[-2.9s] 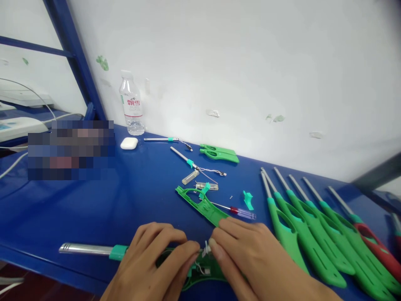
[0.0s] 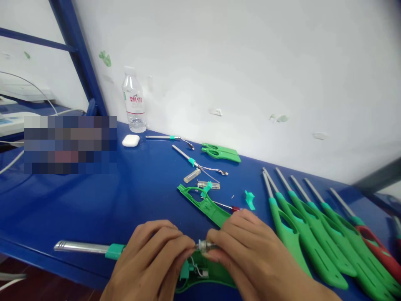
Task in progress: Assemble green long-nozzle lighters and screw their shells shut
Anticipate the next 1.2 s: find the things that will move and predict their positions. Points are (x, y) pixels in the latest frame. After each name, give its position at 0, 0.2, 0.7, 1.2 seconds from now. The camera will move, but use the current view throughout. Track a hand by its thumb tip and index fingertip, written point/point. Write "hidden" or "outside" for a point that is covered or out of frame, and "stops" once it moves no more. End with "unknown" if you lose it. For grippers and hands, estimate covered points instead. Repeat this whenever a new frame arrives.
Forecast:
left hand: (181, 245)/(194, 248) (180, 244)/(193, 249) (179, 242)/(190, 238) (179, 245)/(192, 247)
right hand: (212, 244)/(207, 249) (211, 246)/(206, 247) (214, 238)/(205, 238) (212, 242)/(202, 236)

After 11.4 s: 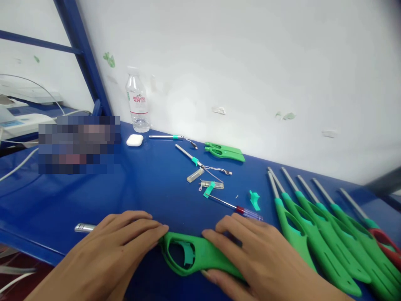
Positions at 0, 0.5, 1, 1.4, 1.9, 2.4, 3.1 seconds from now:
green long-nozzle lighter body: (169, 242) (168, 244) (167, 243) (168, 244) (177, 242) (176, 244) (180, 255)
green plastic shell half: (206, 253) (204, 254) (203, 254) (203, 255) (210, 246) (211, 248) (221, 265)
right hand: (205, 269)/(203, 240) (205, 267)/(198, 239) (204, 270)/(195, 242) (206, 274)/(197, 250) (209, 260)/(207, 251) (221, 253)/(214, 258) (220, 254)/(213, 259)

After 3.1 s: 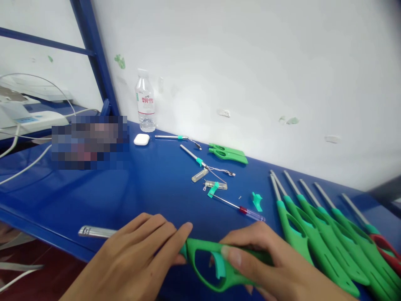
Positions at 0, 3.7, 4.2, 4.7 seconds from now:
green long-nozzle lighter body: (188, 248) (192, 261) (187, 264) (184, 236)
green plastic shell half: (227, 259) (226, 253) (231, 272) (217, 241)
right hand: (226, 249)/(218, 254) (225, 268)/(228, 266) (243, 273)/(231, 260) (226, 260)/(216, 233)

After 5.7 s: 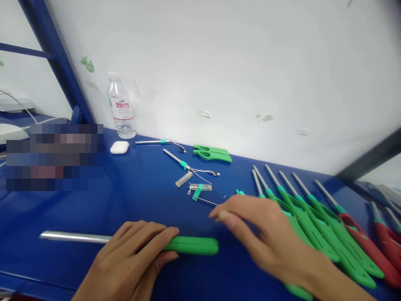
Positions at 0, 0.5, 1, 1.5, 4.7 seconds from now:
green long-nozzle lighter body: (147, 242) (139, 245) (140, 247) stops
assembled green long-nozzle lighter: (271, 222) (275, 229) (277, 230) (278, 230) (266, 212)
small metal screw: hidden hidden hidden (275, 242) (207, 235)
left hand: (165, 248)/(179, 232) (174, 254)/(182, 226) (180, 257)/(183, 230) (179, 254)/(182, 227) (177, 251)/(186, 229)
right hand: (220, 216)/(212, 222) (264, 228)/(257, 230) (273, 235)/(265, 231) (280, 232)/(272, 238) (220, 235)/(220, 247)

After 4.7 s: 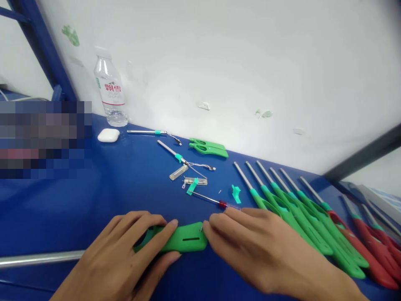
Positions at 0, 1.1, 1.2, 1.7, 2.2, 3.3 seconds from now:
green long-nozzle lighter body: (128, 246) (128, 245) (128, 245) (128, 246) (131, 249) (133, 253)
green plastic shell half: (164, 240) (163, 241) (163, 240) (163, 241) (167, 246) (170, 252)
left hand: (169, 247)/(179, 224) (167, 251)/(177, 228) (168, 251)/(177, 228) (169, 249)/(179, 226) (172, 255)/(182, 224) (164, 256)/(181, 239)
right hand: (215, 231)/(214, 242) (217, 235)/(204, 242) (219, 237)/(205, 244) (219, 234)/(206, 241) (195, 261)/(193, 232) (196, 268)/(187, 230)

